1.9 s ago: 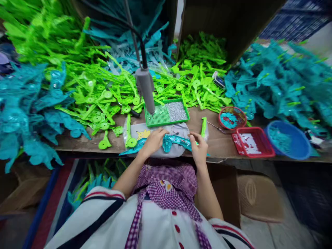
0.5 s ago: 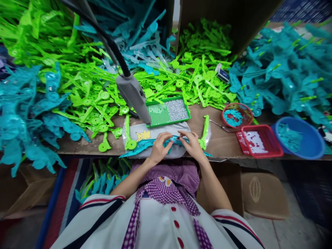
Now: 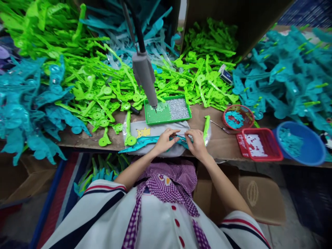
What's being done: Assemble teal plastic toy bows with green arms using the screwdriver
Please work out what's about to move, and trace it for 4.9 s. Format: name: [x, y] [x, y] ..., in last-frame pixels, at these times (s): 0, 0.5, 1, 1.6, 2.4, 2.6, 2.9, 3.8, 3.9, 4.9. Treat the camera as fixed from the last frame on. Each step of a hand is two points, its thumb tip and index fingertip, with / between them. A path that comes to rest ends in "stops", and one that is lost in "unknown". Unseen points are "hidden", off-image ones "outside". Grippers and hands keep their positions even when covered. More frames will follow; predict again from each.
left hand: [180, 138]/[181, 131] [167, 145]/[164, 145] [166, 142]/[174, 137] [166, 141]/[169, 140] [168, 143]/[168, 142] [169, 146]/[171, 146] [168, 145]/[171, 145] [171, 137]/[170, 137] [170, 136]/[170, 137] [164, 142]/[170, 145]
right hand: [186, 137]/[184, 135] [181, 135]/[178, 130] [169, 155]/[166, 150] [177, 146]/[174, 141] [171, 128]/[166, 127] [166, 132]/[160, 132] [165, 134]/[159, 136] [163, 147]/[166, 143] [163, 145]/[165, 143] [172, 131]/[173, 132]

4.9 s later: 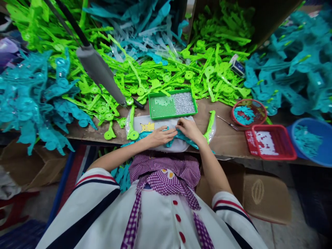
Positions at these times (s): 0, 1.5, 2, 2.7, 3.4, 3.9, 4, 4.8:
left hand: [168, 137]/[174, 140] [172, 138]/[173, 139] [173, 135]/[172, 137] [173, 136]/[173, 139] [173, 137]/[173, 137] [174, 134]/[172, 132] [174, 134]/[172, 131] [174, 135]/[178, 135]
right hand: [177, 126]/[177, 127] [180, 130]/[179, 131] [177, 129]/[176, 127] [175, 130]/[174, 132] [172, 131]/[175, 132] [174, 130]/[175, 132] [175, 131]/[176, 133] [190, 125]/[187, 125]

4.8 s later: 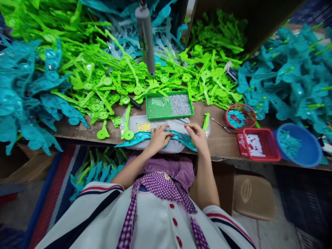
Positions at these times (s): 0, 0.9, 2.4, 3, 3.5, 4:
left hand: [170, 136]/[174, 136] [163, 138]/[174, 135] [168, 140]/[175, 136] stops
right hand: [186, 126]/[184, 126] [183, 133]/[180, 136] [185, 136]/[185, 138] stops

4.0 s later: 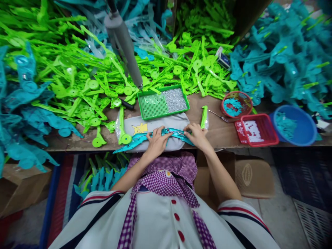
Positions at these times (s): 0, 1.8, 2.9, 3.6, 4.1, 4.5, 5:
teal plastic bow cover half: hidden [285, 55] [215, 103] [199, 106] [189, 89] [187, 88] [185, 99]
left hand: [167, 138]/[173, 134] [166, 138]/[170, 132] [170, 137]/[173, 133] [175, 142]/[173, 134] [172, 144]/[172, 133] [178, 144]/[172, 134] [179, 149]/[172, 133]
right hand: [186, 132]/[185, 132] [297, 36]/[297, 38] [187, 145]/[186, 142] [180, 131]/[190, 118] [179, 99]/[176, 94] [183, 100]/[175, 90] [173, 103]/[166, 96]

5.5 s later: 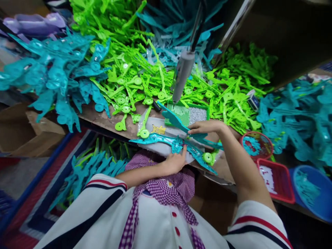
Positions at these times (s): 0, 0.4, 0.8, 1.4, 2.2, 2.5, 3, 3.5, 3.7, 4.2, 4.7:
teal plastic bow cover half: [204, 127] [198, 131] [190, 138] [192, 141] [187, 140] [189, 141] [190, 144] [190, 144] [191, 143] stops
left hand: [187, 163]/[185, 145] [186, 163]/[185, 146] [186, 163]/[185, 145] [185, 162]/[185, 147] [186, 161]/[184, 153] [184, 161]/[184, 160] [186, 162]/[183, 158] [187, 162]/[183, 157] [186, 162]/[184, 159] [185, 161]/[183, 157] [186, 162]/[186, 148]

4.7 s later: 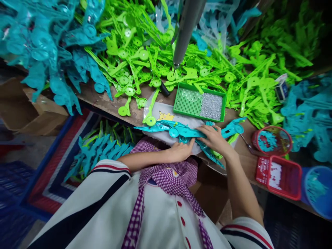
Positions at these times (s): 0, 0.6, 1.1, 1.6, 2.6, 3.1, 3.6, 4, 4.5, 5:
teal plastic bow cover half: [202, 134] [212, 116] [197, 133] [189, 130] [198, 127] [198, 127] [198, 127] [201, 128] stops
left hand: [193, 153]/[194, 139] [201, 151]/[195, 145] [195, 156]/[195, 142] [194, 156]/[194, 143] [192, 148]/[191, 141] [192, 150]/[192, 143] [188, 152]/[188, 153] [192, 153]/[192, 143] [192, 154]/[193, 139] [191, 153]/[192, 146]
right hand: [199, 138]/[194, 129] [205, 123]/[202, 110] [192, 129]/[186, 128] [178, 121]/[175, 122] [159, 129]/[162, 130] [158, 127]/[161, 130] [179, 92]/[176, 89] [182, 121]/[179, 118] [175, 109]/[174, 109] [173, 114]/[172, 113]

